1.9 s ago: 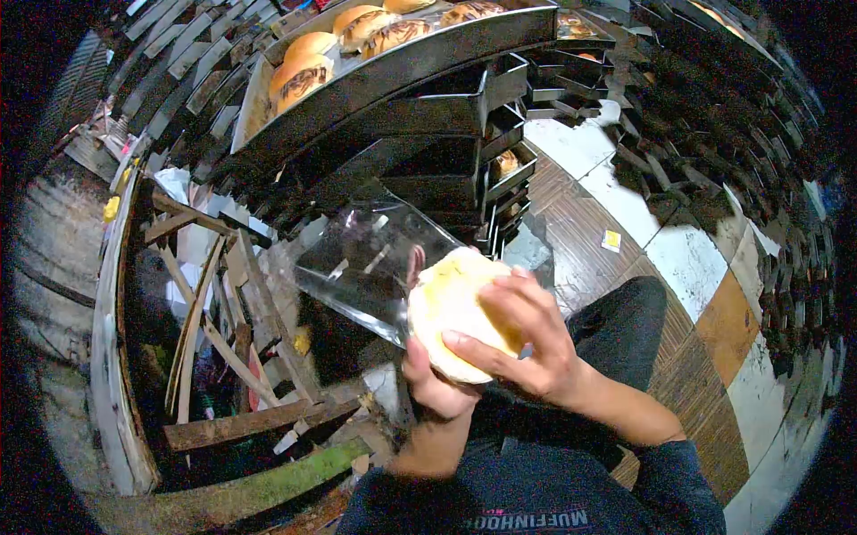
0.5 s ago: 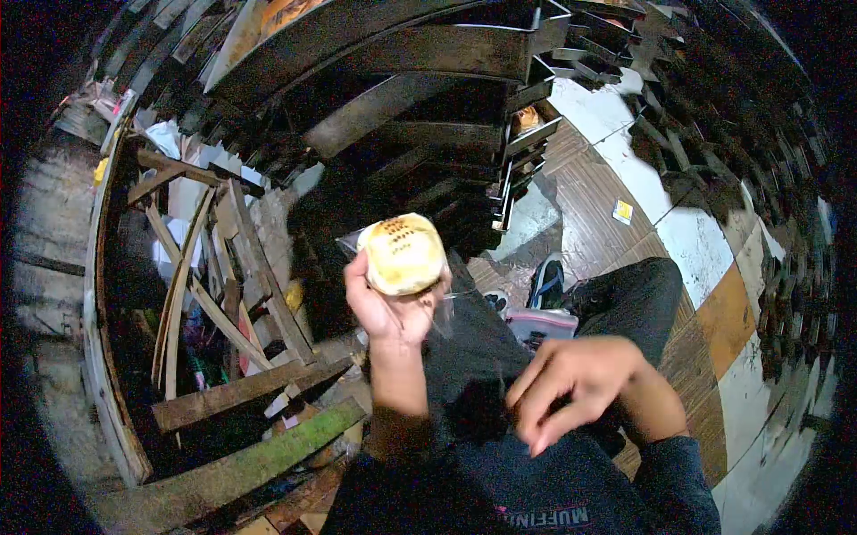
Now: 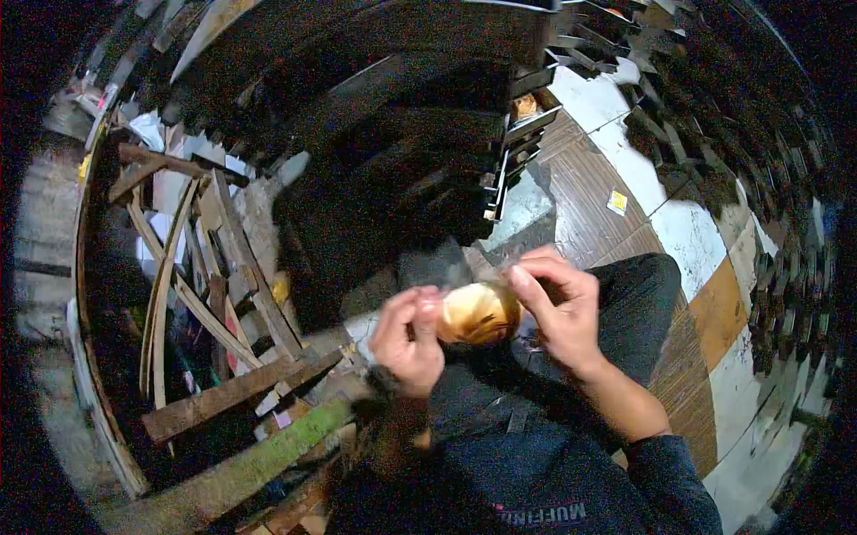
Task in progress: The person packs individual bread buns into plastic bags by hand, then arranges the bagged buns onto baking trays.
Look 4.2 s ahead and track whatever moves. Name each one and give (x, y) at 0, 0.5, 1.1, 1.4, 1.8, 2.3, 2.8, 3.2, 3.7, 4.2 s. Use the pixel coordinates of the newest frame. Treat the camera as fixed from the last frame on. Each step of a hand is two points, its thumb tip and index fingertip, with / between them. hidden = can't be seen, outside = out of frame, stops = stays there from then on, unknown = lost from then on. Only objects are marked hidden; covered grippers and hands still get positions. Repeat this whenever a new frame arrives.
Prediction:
round bread bun: (478, 313) (438, 273) (435, 316) (430, 272) outside stops
round bread bun: outside outside outside outside outside outside outside outside (500, 243) (477, 310)
clear plastic bag: (475, 313) (439, 276) (437, 316) (423, 271) outside stops
clear plastic bag: hidden hidden hidden hidden hidden (543, 284) (491, 221) (490, 219) (425, 226) (361, 258)
left hand: (426, 312)/(424, 301) (394, 283)/(391, 280) (384, 334)/(389, 337) (345, 287)/(359, 284) (518, 292)/(514, 280) (553, 316)/(540, 290) (444, 230)/(436, 220) (434, 232)/(432, 226) (364, 242)/(370, 230) (452, 429)/(452, 259)
right hand: (512, 281)/(509, 272) (446, 255)/(451, 254) (482, 295)/(482, 286) (433, 304)/(423, 227) unknown

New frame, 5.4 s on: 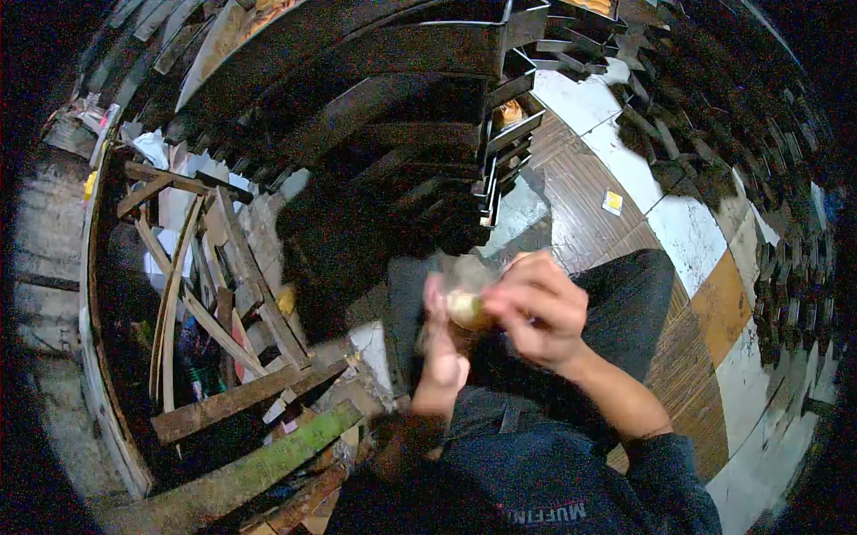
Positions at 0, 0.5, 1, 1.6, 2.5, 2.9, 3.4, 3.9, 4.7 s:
round bread bun: (466, 308) (424, 267) (437, 283) (419, 278) (264, 6) stops
round bread bun: outside outside outside outside outside outside outside outside (513, 282)
clear plastic bag: (463, 302) (428, 273) (440, 284) (417, 276) (264, 6) stops
clear plastic bag: hidden hidden hidden hidden (545, 307) (495, 248) (457, 238) (458, 221) (438, 267)
left hand: (431, 300)/(439, 268) (381, 285)/(381, 275) (386, 301)/(389, 301) (349, 295)/(351, 288) (539, 314)/(526, 306) (447, 237)/(450, 237) (418, 238)/(421, 231) (420, 237)/(423, 224) (395, 267)/(393, 260)
right hand: (489, 305)/(490, 294) (458, 259)/(459, 251) (465, 254)/(473, 271) (415, 304)/(403, 245) (564, 312)/(563, 300) (542, 245)/(547, 228) outside outside (540, 319)/(526, 256)

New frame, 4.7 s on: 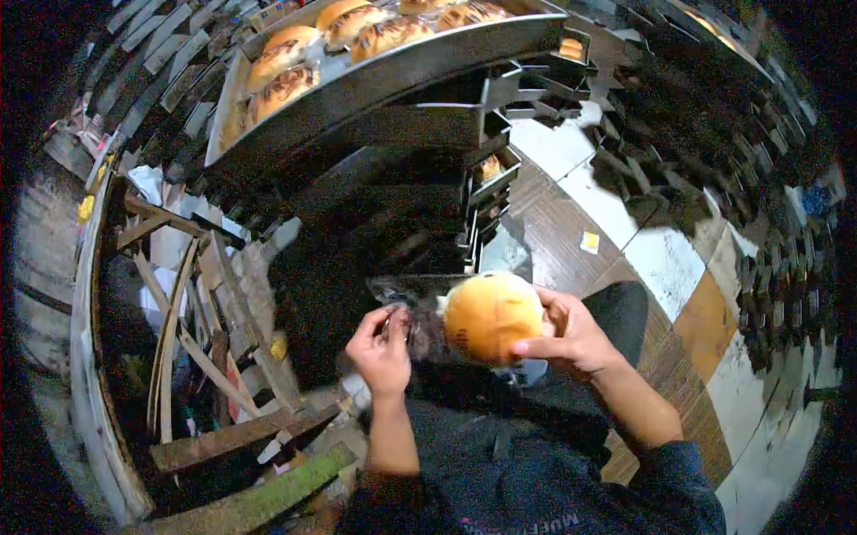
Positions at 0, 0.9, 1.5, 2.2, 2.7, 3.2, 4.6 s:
round bread bun: (493, 318) (393, 297) (418, 311) (416, 328) (429, 342) (408, 325) outside
clear plastic bag: (428, 310) (382, 292) (415, 311) (422, 335) (431, 345) (409, 324) outside
left hand: (392, 311)/(390, 305) (368, 320)/(405, 278) (376, 320)/(414, 296) (379, 343)/(375, 335) (389, 368)/(389, 369) (342, 329)/(354, 327) (429, 271)/(430, 270)
right hand: (516, 346)/(503, 297) (480, 403)/(455, 376) (466, 343)/(468, 325) (441, 318)/(443, 310) (456, 328)/(462, 341) (416, 345)/(401, 299) (482, 183)/(472, 166)

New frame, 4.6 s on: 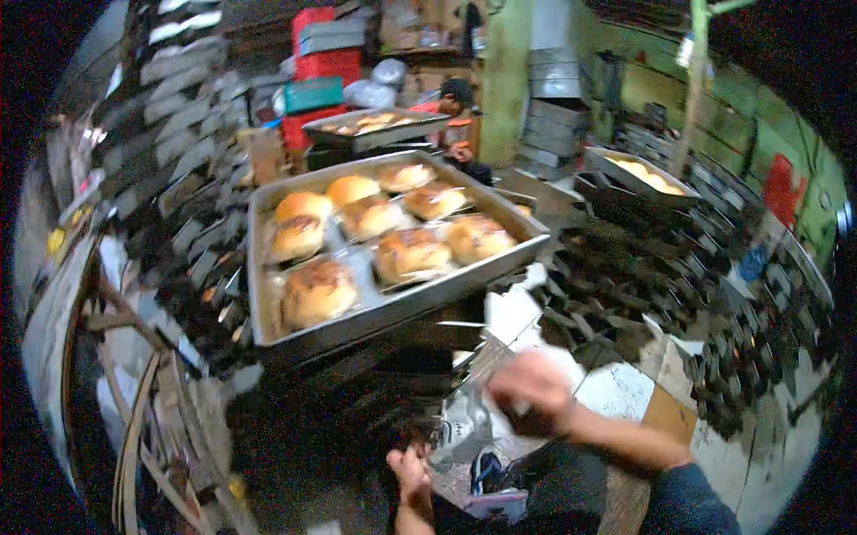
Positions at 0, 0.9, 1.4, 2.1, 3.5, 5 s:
round bread bun: (352, 190) (389, 130) (483, 478) (458, 472) (403, 461) (354, 193)
clear plastic bag: (453, 431) (431, 436) (409, 456) (433, 466) (404, 462) (354, 193)
left hand: (416, 440)/(417, 439) (398, 444)/(396, 438) (407, 488)/(400, 459) (421, 477)/(438, 451) (380, 470)/(379, 472) (486, 499)/(476, 496)
right hand: (494, 389)/(490, 378) (386, 106)/(377, 128) (499, 508)/(489, 475) (491, 530)/(483, 524) (420, 440)/(427, 445) (500, 487)/(484, 477)

